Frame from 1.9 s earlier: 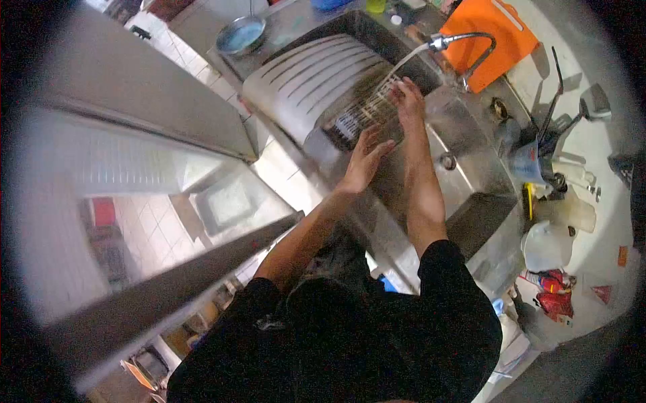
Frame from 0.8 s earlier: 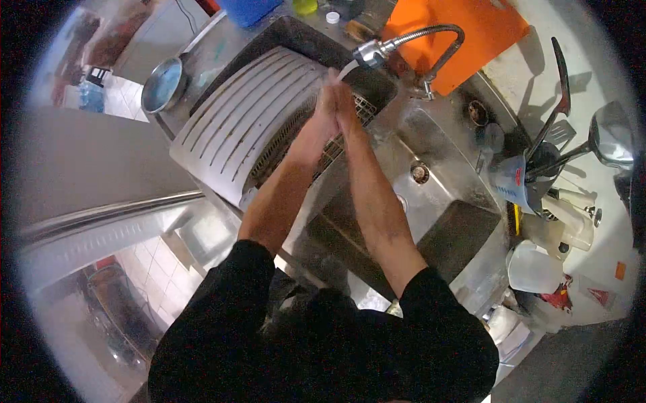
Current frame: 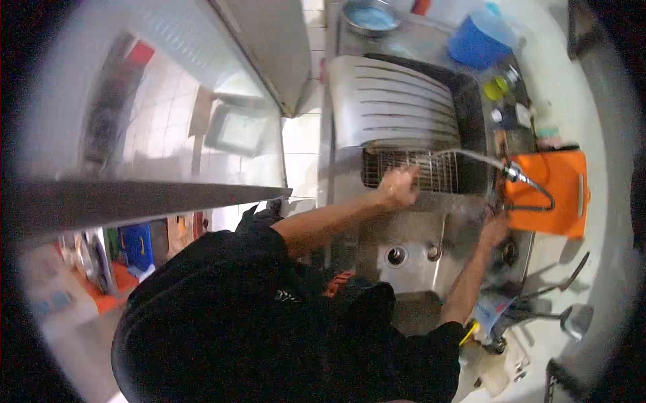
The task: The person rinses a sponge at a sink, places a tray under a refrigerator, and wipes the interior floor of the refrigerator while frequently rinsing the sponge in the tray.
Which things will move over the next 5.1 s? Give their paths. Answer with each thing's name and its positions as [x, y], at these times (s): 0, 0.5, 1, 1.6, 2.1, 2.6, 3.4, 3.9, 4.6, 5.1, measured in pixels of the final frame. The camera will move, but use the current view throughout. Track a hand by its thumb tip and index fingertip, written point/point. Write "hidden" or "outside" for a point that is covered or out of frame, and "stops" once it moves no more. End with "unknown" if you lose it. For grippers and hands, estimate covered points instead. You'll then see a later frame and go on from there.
yellowish-gray sponge cloth: [345, 326] [345, 326] [345, 326] [345, 326] [367, 320] [266, 258] [245, 77] [245, 71] [247, 74] [259, 60]
left hand: [417, 190]/[414, 166] [377, 280]/[390, 261] [177, 246]/[179, 241] [180, 232]/[181, 231] [146, 172]/[145, 164] unknown
right hand: [488, 204]/[505, 209] [486, 211]/[487, 201] [334, 235]/[348, 226] [364, 341]/[383, 342] [368, 327]/[377, 333] [257, 256]/[275, 262] [244, 75]/[248, 68] [247, 75]/[251, 65] [247, 74]/[248, 67] [257, 57]/[262, 53]

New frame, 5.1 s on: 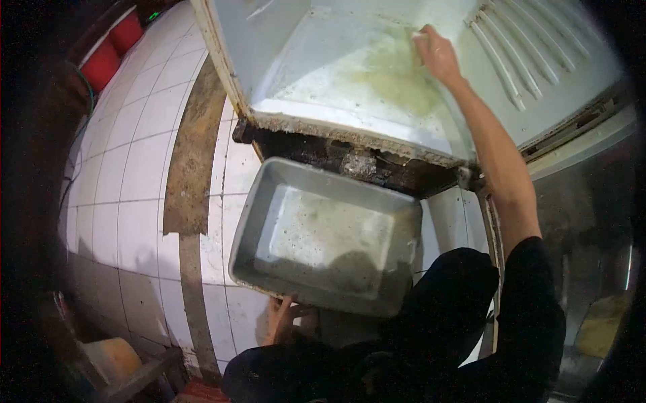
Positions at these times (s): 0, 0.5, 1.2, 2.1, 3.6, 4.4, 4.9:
yellowish-gray sponge cloth: [418, 42] [403, 64] [391, 64] [333, 246] [323, 203] [432, 55] [336, 44]
left hand: [290, 290]/[288, 288] [298, 294]/[297, 294] [130, 326]/[122, 314] [94, 271]/[79, 230] [105, 222]/[104, 206] [131, 189]/[123, 182] [137, 187]/[133, 181]
right hand: [414, 34]/[419, 31] [395, 62]/[400, 49] [384, 62]/[380, 51] [328, 247]/[332, 237] [332, 195]/[313, 186] [427, 45]/[439, 45] [330, 46]/[327, 33]

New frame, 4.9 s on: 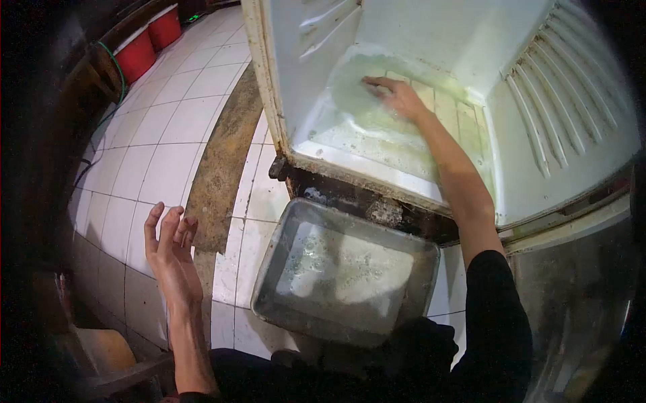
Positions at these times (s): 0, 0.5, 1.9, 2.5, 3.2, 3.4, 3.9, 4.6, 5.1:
yellowish-gray sponge cloth: [380, 90] [362, 230] [397, 140] [381, 243] [373, 75] [355, 91] [351, 189] [452, 106] [381, 131]
left hand: [170, 215]/[163, 203] [143, 239]/[139, 221] [182, 212]/[176, 199] [166, 224]/[160, 208] [188, 210]/[180, 200] [187, 209]/[180, 202] [158, 231]/[152, 215] [183, 212]/[176, 202] [196, 205]/[189, 196]
right hand: [373, 91]/[371, 76] [372, 232]/[351, 222] [398, 150]/[387, 132] [382, 243]/[372, 230] [368, 74]/[365, 63] [348, 91]/[340, 81] [356, 196]/[336, 189] [449, 106]/[459, 94] [384, 142]/[374, 119]

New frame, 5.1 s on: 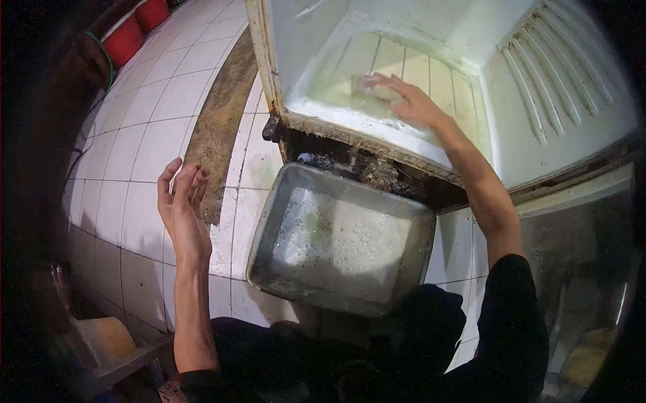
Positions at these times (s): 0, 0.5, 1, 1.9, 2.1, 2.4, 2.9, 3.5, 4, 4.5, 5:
yellowish-gray sponge cloth: [376, 92] [389, 153] [430, 53] [347, 157] [374, 168] [473, 74] [410, 40] [379, 28] [377, 16] [351, 79] [398, 152]
left hand: [188, 165]/[181, 158] [171, 179]/[164, 166] [187, 164]/[181, 159] [152, 191]/[148, 177] [148, 194]/[146, 178] [175, 171]/[170, 163] [239, 143]/[228, 141] [233, 149]/[222, 149] [217, 160]/[206, 160] [209, 159]/[204, 154] [163, 192]/[157, 177]
right hand: [379, 102]/[368, 80] [402, 161]/[382, 135] [421, 48]/[436, 47] [362, 171]/[340, 145] [394, 173]/[369, 150] [471, 78]/[479, 73] [412, 45]/[417, 36] [390, 35]/[386, 21] [380, 24]/[378, 12] [367, 90]/[348, 70] [410, 161]/[387, 129]

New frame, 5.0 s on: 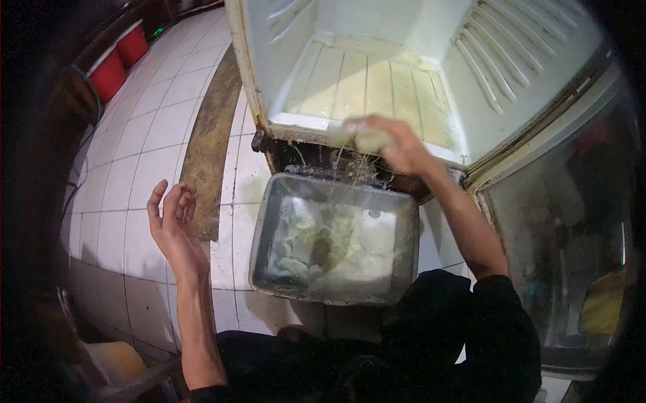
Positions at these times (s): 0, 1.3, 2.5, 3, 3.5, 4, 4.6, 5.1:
yellowish-gray sponge cloth: [364, 139] [379, 115] [314, 90] [350, 117] [393, 61] [354, 111] [411, 69] [399, 51]
left hand: [175, 188]/[166, 180] [190, 171]/[196, 166] [191, 170]/[193, 168] unknown
right hand: [376, 145]/[352, 122] [376, 119]/[370, 107] [308, 95]/[299, 81] [355, 124]/[338, 110] [389, 62]/[396, 56] [349, 117]/[341, 106] [409, 71]/[416, 64] [397, 49]/[401, 48]

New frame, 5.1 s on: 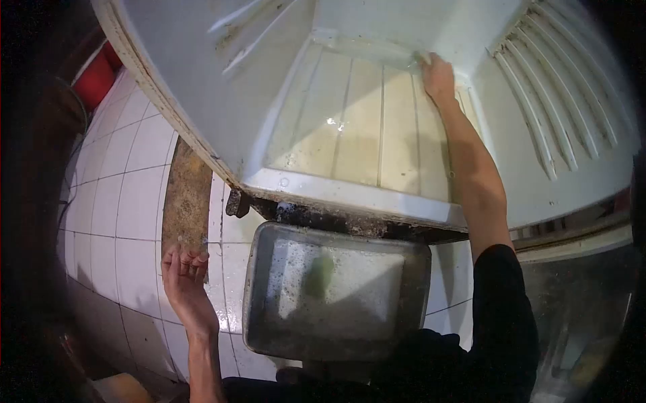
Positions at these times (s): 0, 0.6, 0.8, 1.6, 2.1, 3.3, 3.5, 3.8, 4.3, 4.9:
yellowish-gray sponge cloth: [424, 59] [390, 49] [338, 33] [308, 163] [453, 87] [468, 103] [455, 131] [447, 120] [386, 85] [386, 85]
left hand: [171, 258]/[179, 244] [179, 248]/[183, 243] [169, 255]/[174, 249] [153, 285]/[164, 270] [140, 313]/[148, 288] [150, 297]/[160, 270] [154, 295]/[165, 270] [168, 275]/[182, 244] [179, 256]/[191, 239] [176, 257]/[187, 235]
right hand: [422, 57]/[426, 55] [382, 48]/[392, 47] [337, 34]/[341, 28] [306, 184]/[288, 167] [460, 102]/[455, 80] [478, 114]/[475, 94] [459, 138]/[457, 123] [448, 135]/[441, 114] [393, 64]/[411, 39] [491, 34]/[505, 38]

